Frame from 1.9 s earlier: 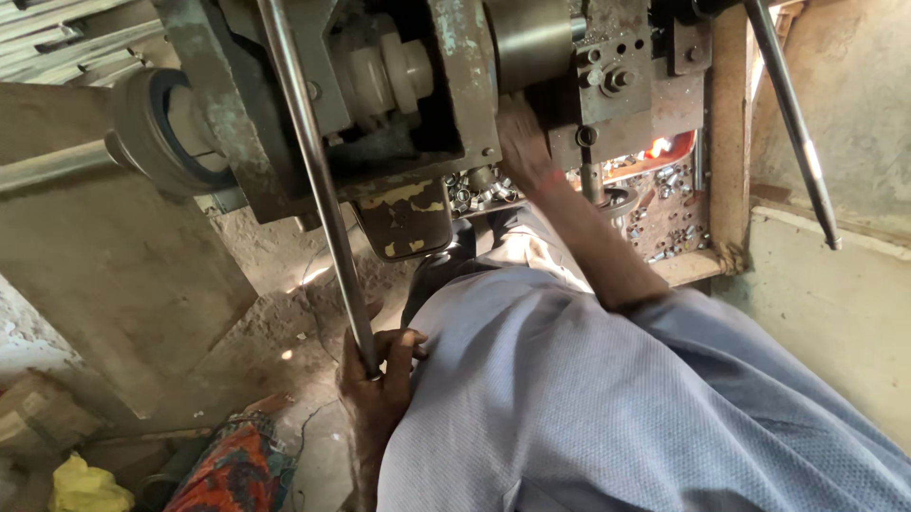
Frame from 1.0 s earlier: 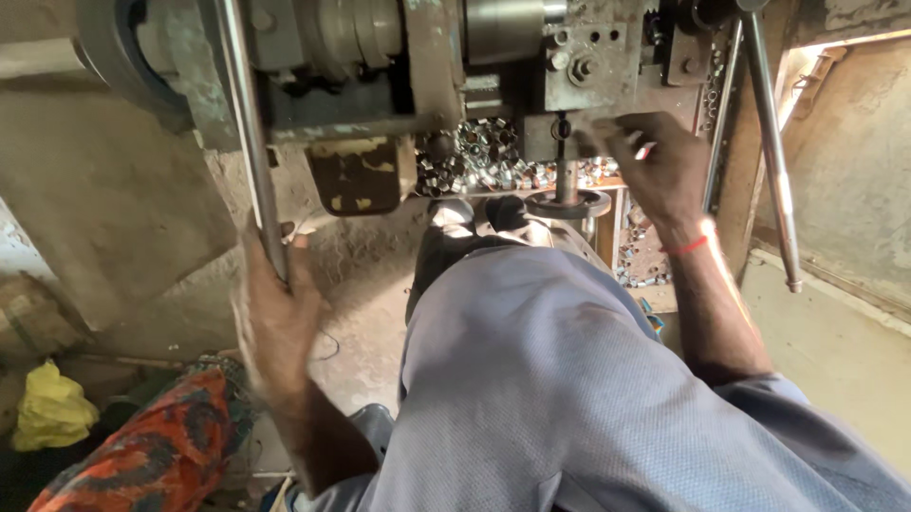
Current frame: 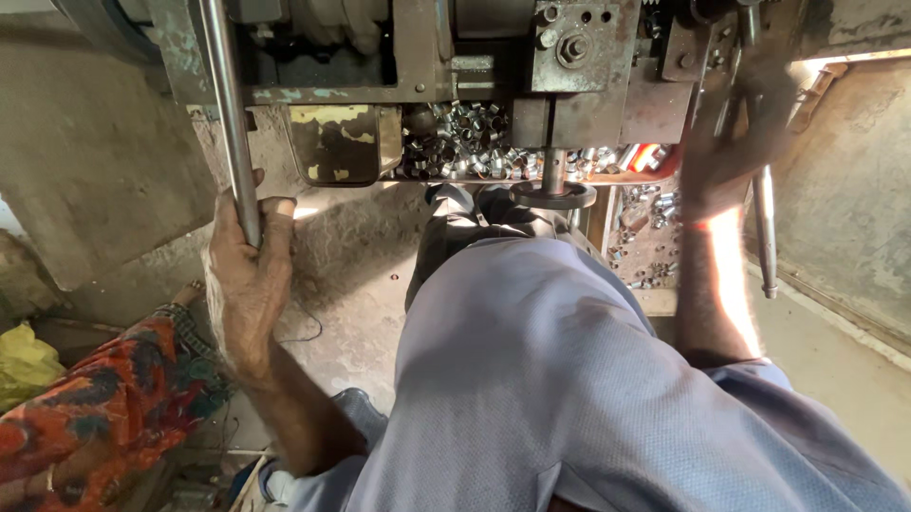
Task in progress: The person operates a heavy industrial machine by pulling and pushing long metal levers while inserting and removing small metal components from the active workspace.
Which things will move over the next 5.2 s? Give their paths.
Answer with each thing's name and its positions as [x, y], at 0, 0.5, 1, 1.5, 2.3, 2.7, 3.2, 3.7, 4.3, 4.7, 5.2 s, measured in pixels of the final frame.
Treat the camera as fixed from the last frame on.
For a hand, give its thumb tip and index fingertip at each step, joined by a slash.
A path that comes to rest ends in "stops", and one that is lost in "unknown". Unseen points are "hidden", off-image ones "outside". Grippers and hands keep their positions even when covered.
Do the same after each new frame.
long steel lever with knob end: [222, 57] [224, 105] [224, 105] [224, 105] [224, 105] [224, 105] [220, 70] [153, 31] [118, 7] [117, 23] [114, 18]
tapered steel lever: [760, 156] [754, 77] [754, 73] [753, 72] [754, 70] [754, 78] [761, 146] stops
left hand: [288, 204]/[260, 178] [186, 243]/[182, 232] [407, 300]/[411, 301] [407, 359]/[412, 345] [410, 380]/[415, 366] [273, 313]/[291, 313] [151, 299]/[173, 251] [30, 279]/[34, 255] [44, 220]/outside outside outside
right hand: [723, 79]/[747, 60] [725, 65]/[753, 67] [727, 64]/[751, 65] [712, 58]/[731, 82] [714, 66]/[734, 82] [724, 71]/[745, 57] [588, 219]/[610, 194] [562, 193]/[556, 182] [490, 160]/[508, 181] [487, 169]/[491, 188] [516, 185]/[520, 205]

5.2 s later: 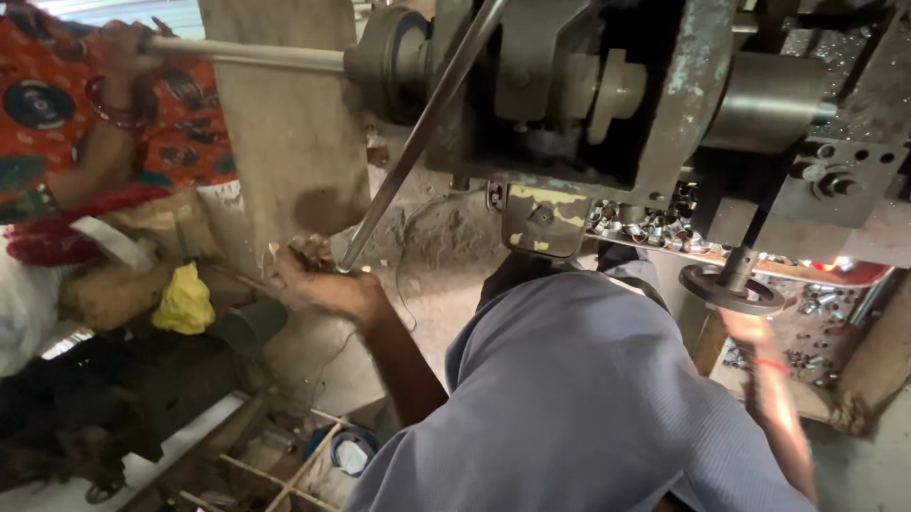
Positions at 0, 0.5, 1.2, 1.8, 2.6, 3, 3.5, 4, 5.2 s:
long steel lever with knob end: [427, 121] [381, 116] stops
round metal handwheel: [730, 290] [750, 288] stops
left hand: [276, 252]/[290, 253] [290, 248]/[301, 243] [302, 247]/[308, 240] [304, 244]/[309, 237] [303, 244]/[303, 238] [303, 245]/[314, 244] [292, 247]/[304, 247] [298, 245]/[310, 244] [298, 245]/[311, 247]
right hand: [710, 287]/[705, 303] [755, 318]/[742, 324] [727, 301]/[709, 306] [853, 304]/[783, 327] [716, 282]/[708, 286] [714, 300]/[704, 301] [712, 294]/[708, 292] [756, 291]/[722, 305] [771, 297]/[751, 290]

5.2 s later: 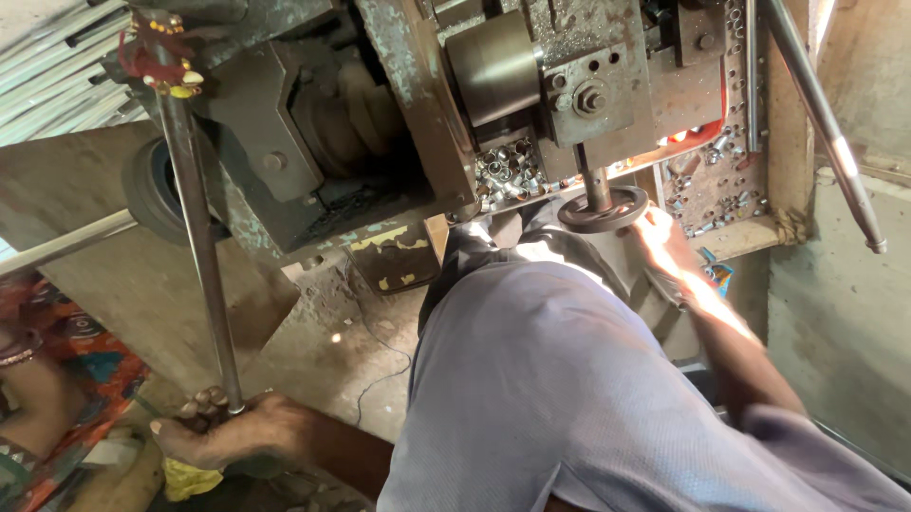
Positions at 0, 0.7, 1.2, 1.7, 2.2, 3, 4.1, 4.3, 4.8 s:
right hand: [613, 216]/[600, 216] [587, 234]/[573, 236] [632, 205]/[609, 240] [673, 176]/[637, 221] [575, 225]/[570, 221] [581, 237]/[572, 237] [680, 182]/[640, 220] [614, 213]/[600, 239] [590, 249]/[582, 252]

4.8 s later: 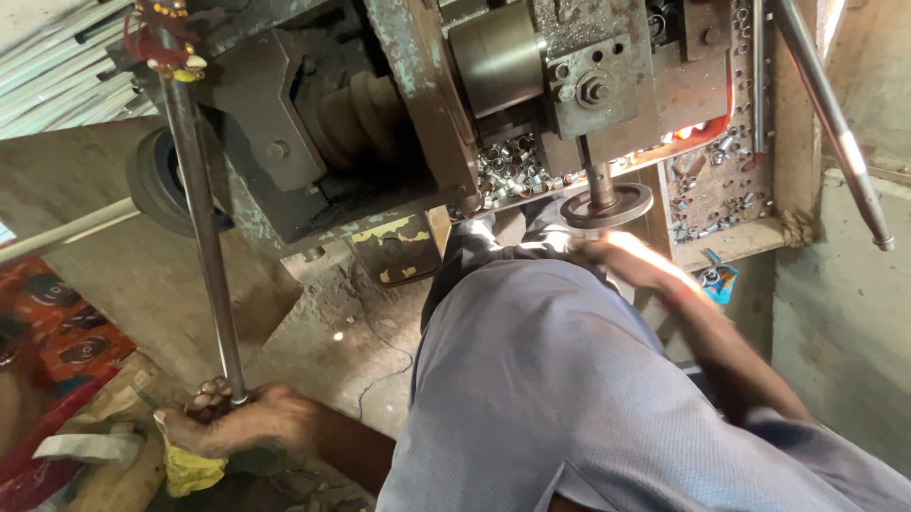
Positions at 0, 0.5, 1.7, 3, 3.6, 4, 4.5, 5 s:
right hand: [592, 243]/[584, 247] [587, 234]/[574, 243] [658, 182]/[632, 223] [602, 211]/[606, 195] [671, 172]/[635, 219] [594, 214]/[597, 226] [584, 241]/[577, 236] [595, 229]/[584, 218]

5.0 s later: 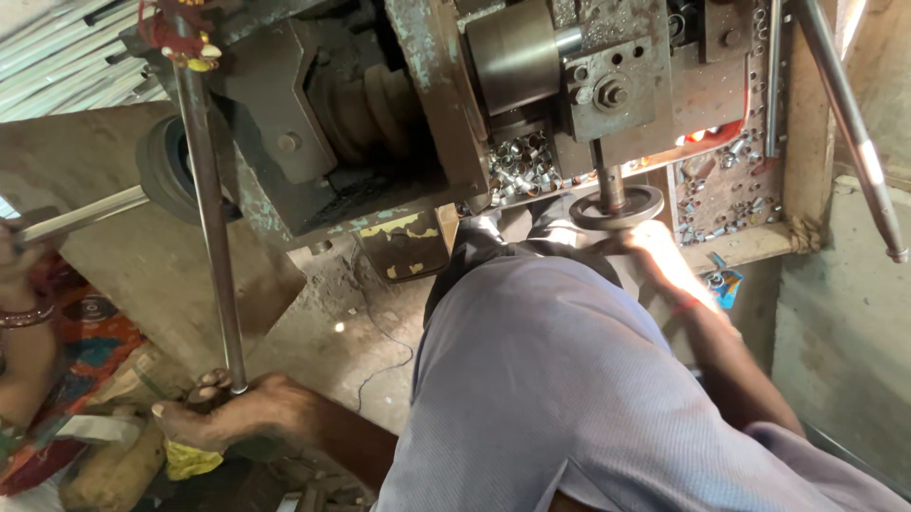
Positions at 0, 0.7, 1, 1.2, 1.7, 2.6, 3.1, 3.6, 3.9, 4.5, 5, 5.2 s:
left hand: [163, 412]/[166, 397] [164, 411]/[174, 396] [165, 412]/[168, 394] [167, 411]/[162, 395] [180, 408]/[178, 397] [162, 409]/[170, 395] [163, 407]/[178, 394] [163, 408]/[183, 397] [178, 405]/[185, 393] [161, 409]/[168, 396] stops
right hand: [605, 231]/[594, 219] [689, 179]/[652, 223] [695, 180]/[655, 224] [593, 215]/[594, 220] [586, 240]/[578, 231] [631, 206]/[613, 242] [692, 173]/[654, 218] [614, 209]/[603, 206] [587, 231]/[587, 233] [605, 217]/[607, 210] [692, 177]/[656, 215] [689, 174]/[651, 213]

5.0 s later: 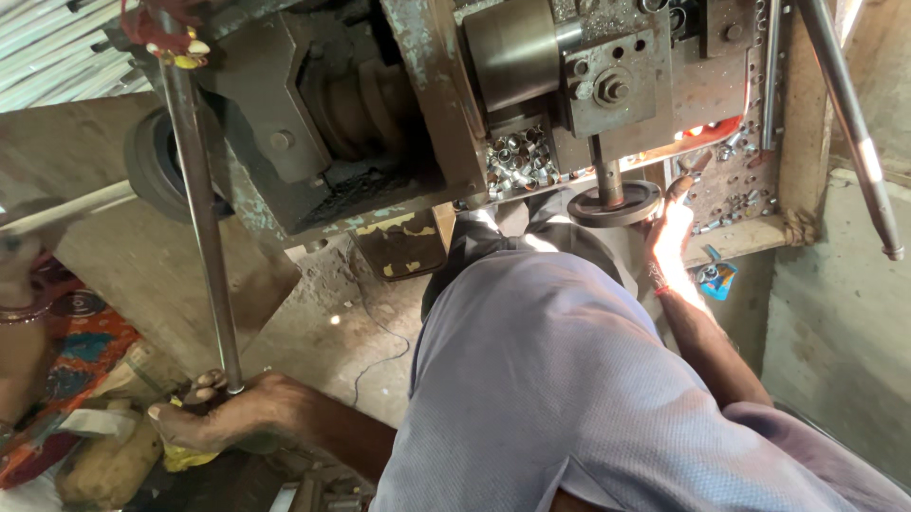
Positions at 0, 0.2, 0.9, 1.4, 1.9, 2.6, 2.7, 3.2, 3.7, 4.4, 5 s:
left hand: [157, 412]/[164, 399] [155, 413]/[166, 399] [165, 418]/[155, 399] [183, 401]/[157, 421] [165, 427]/[166, 395] [186, 386]/[154, 409] [183, 387]/[151, 407] [191, 391]/[155, 412] [182, 382]/[139, 418] [183, 394]/[147, 415] [195, 379]/[156, 410]
right hand: [692, 175]/[654, 213] [689, 172]/[650, 211] [621, 210]/[613, 211] [577, 218]/[575, 212] [585, 223]/[586, 227] [691, 164]/[654, 198] [676, 171]/[646, 212] [613, 220]/[600, 222] [572, 221]/[576, 211] [676, 177]/[634, 208] [614, 203]/[598, 225]

